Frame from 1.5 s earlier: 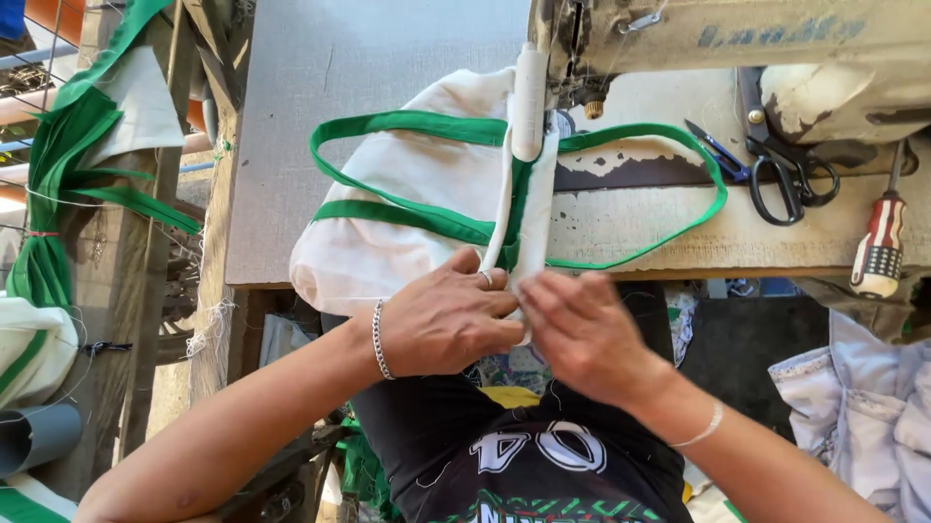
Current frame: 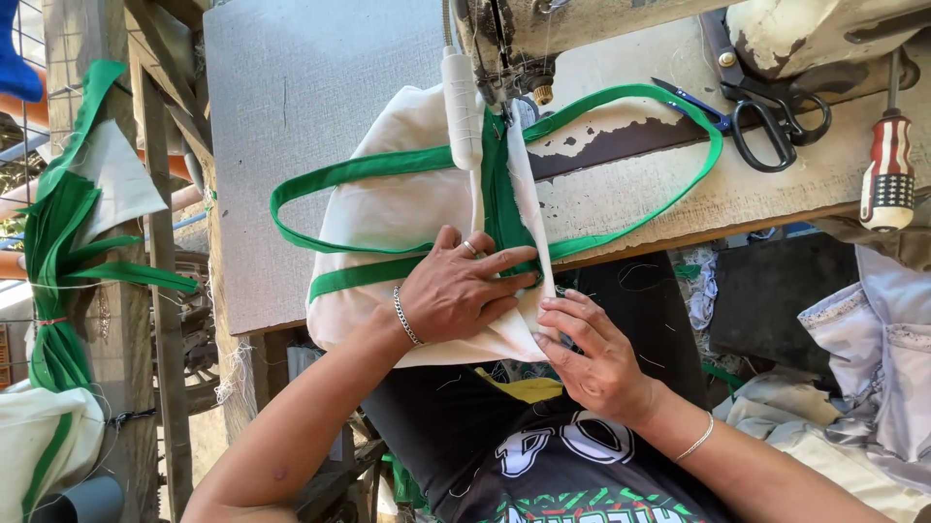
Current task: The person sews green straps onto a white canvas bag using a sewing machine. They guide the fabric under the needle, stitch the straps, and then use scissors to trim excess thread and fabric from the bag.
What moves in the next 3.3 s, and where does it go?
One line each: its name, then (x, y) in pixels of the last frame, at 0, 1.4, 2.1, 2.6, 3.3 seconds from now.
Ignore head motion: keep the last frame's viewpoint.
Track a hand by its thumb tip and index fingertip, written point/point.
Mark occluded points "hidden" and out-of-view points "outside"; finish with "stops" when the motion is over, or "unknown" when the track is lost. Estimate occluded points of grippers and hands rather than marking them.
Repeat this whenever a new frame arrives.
left hand: (513, 295)/(537, 283) (536, 247)/(522, 235) (515, 228)/(512, 196) (556, 304)/(558, 238) (436, 57)/(433, 19)

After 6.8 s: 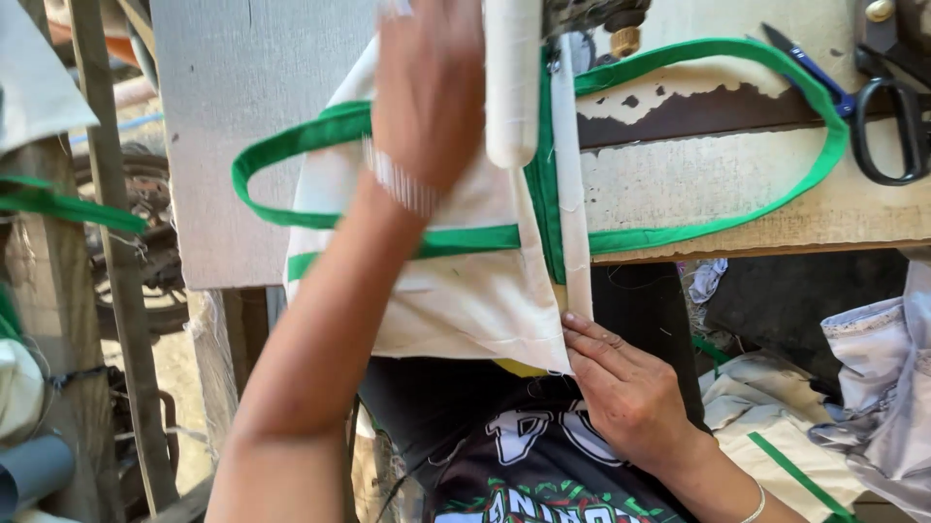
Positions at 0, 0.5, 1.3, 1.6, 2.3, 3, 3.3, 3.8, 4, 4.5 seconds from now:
white canvas bag with green straps: (429, 203) (422, 198) (419, 189) (410, 195) (418, 202) (426, 208) (408, 196) (416, 196) (407, 192) (402, 191)
left hand: (452, 40)/(476, 47) (551, 253)/(561, 196) (558, 276)/(562, 199) (557, 277)/(558, 197) (348, 86)/(362, 125) (282, 95)/(290, 117) (285, 140)/(304, 62) (387, 120)/(383, 108) (540, 186)/(529, 102) (532, 181)/(528, 126)
right hand: (567, 358)/(552, 340) (566, 371)/(545, 350) (594, 155)/(622, 69) (561, 207)/(547, 158) (532, 212)/(532, 130) (535, 216)/(534, 133) (536, 214)/(535, 133) (535, 221)/(537, 134) (535, 222)/(540, 134) (572, 270)/(551, 246)

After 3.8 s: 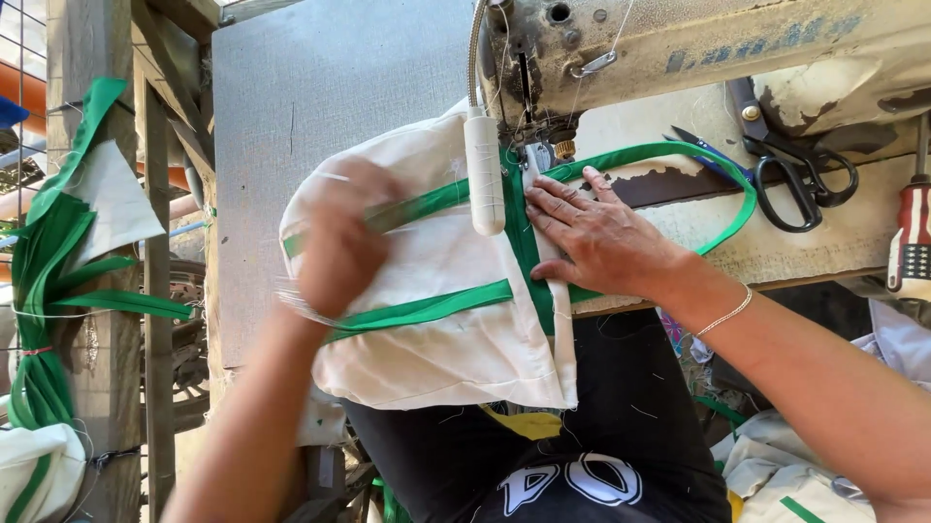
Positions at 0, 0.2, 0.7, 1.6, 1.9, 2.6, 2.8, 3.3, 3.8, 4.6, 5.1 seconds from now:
white canvas bag with green straps: (429, 264) (421, 262) (416, 263) (423, 266) (420, 262) (427, 261) (428, 253) (428, 238) (416, 240) (424, 241) (418, 184)
left hand: (406, 208)/(403, 200) (528, 249)/(513, 189) (522, 247)/(515, 206) (535, 345)/(560, 312) (534, 323)/(544, 286) (531, 318)/(545, 274) (530, 305)/(545, 261) (521, 299)/(541, 263) (513, 325)/(540, 301) (518, 333)/(547, 302) (503, 264)/(535, 235)
right hand: (527, 278)/(522, 212) (527, 279)/(524, 211) (562, 314)/(542, 295) (578, 378)/(554, 364) (574, 382)/(551, 365) (581, 377)/(552, 363) (579, 361)/(553, 350) (572, 348)/(547, 335) (564, 367)/(543, 355) (573, 377)/(551, 365) (555, 302)/(536, 296)

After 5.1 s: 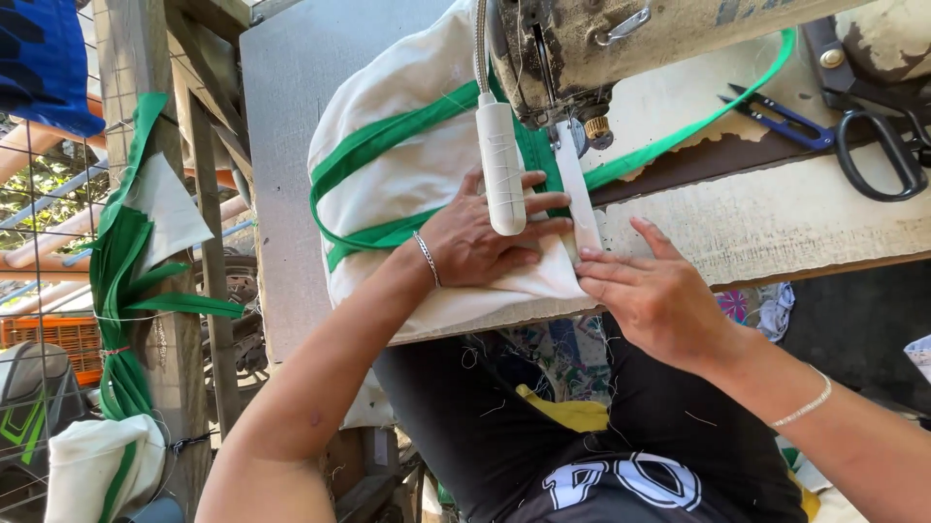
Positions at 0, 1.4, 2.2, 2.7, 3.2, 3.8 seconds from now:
white canvas bag with green straps: (444, 177) (421, 119) (416, 130) (408, 106) (413, 121) (408, 114)
left hand: (537, 256)/(571, 222) (543, 248)/(543, 184) (552, 246)/(542, 221) (512, 199)/(526, 193) (529, 224)/(538, 210) (553, 215)/(558, 173)
right hand: (594, 293)/(573, 288) (564, 231)/(556, 227) (567, 237)/(562, 234) (555, 194)/(555, 194) (569, 212)/(563, 211) (573, 196)/(562, 192)

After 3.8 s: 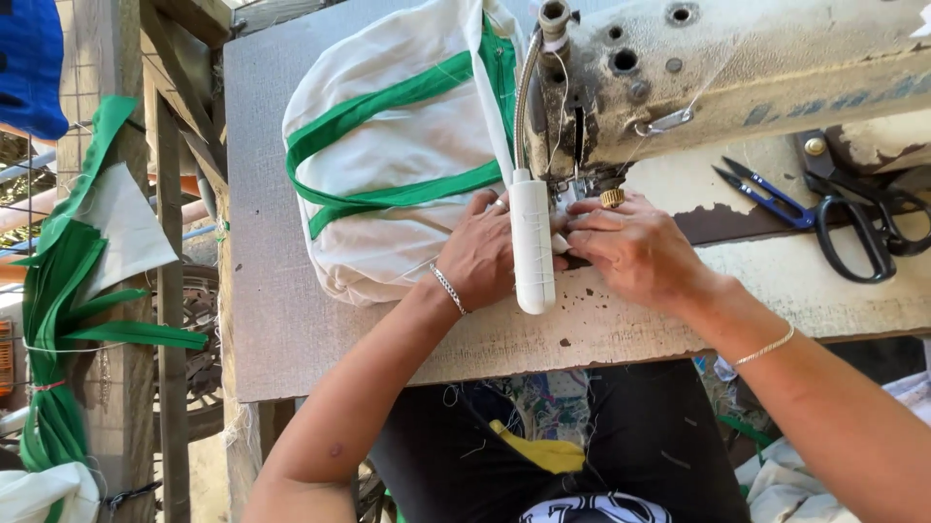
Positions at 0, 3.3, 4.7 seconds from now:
white canvas bag with green straps: (410, 153) (264, 200) (232, 347)
left hand: (551, 266)/(559, 225) (439, 219)/(415, 199) (339, 358)/(317, 336)

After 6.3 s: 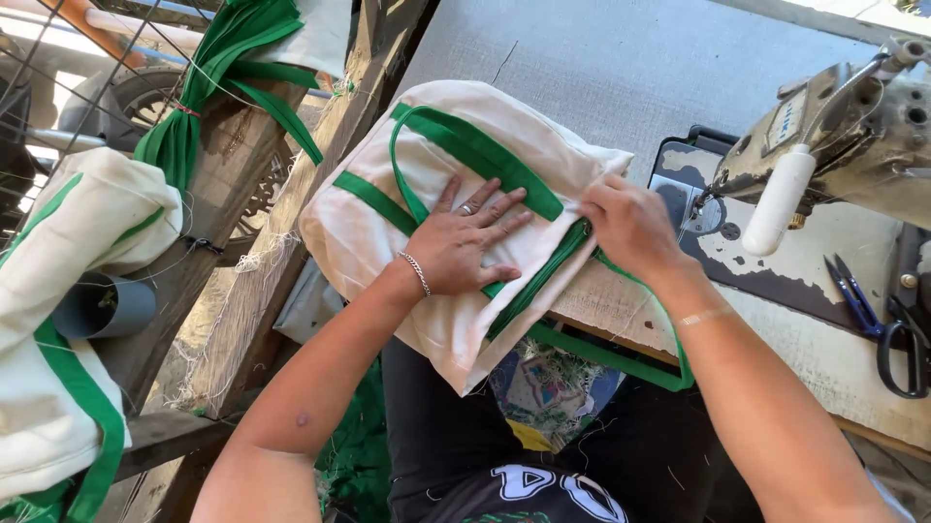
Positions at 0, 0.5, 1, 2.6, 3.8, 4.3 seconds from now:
white canvas bag with green straps: (454, 221) (459, 216) (467, 216) (465, 286) (480, 233) (468, 215)
left hand: (518, 275)/(529, 216) (531, 267)/(523, 219) (513, 219)/(518, 217) (372, 167)/(391, 171) (548, 222)/(561, 187) (548, 218)/(566, 177)
right hand: (580, 209)/(585, 206) (721, 296)/(741, 257) (599, 247)/(601, 248) outside (539, 314)/(571, 269) (569, 284)/(589, 240)

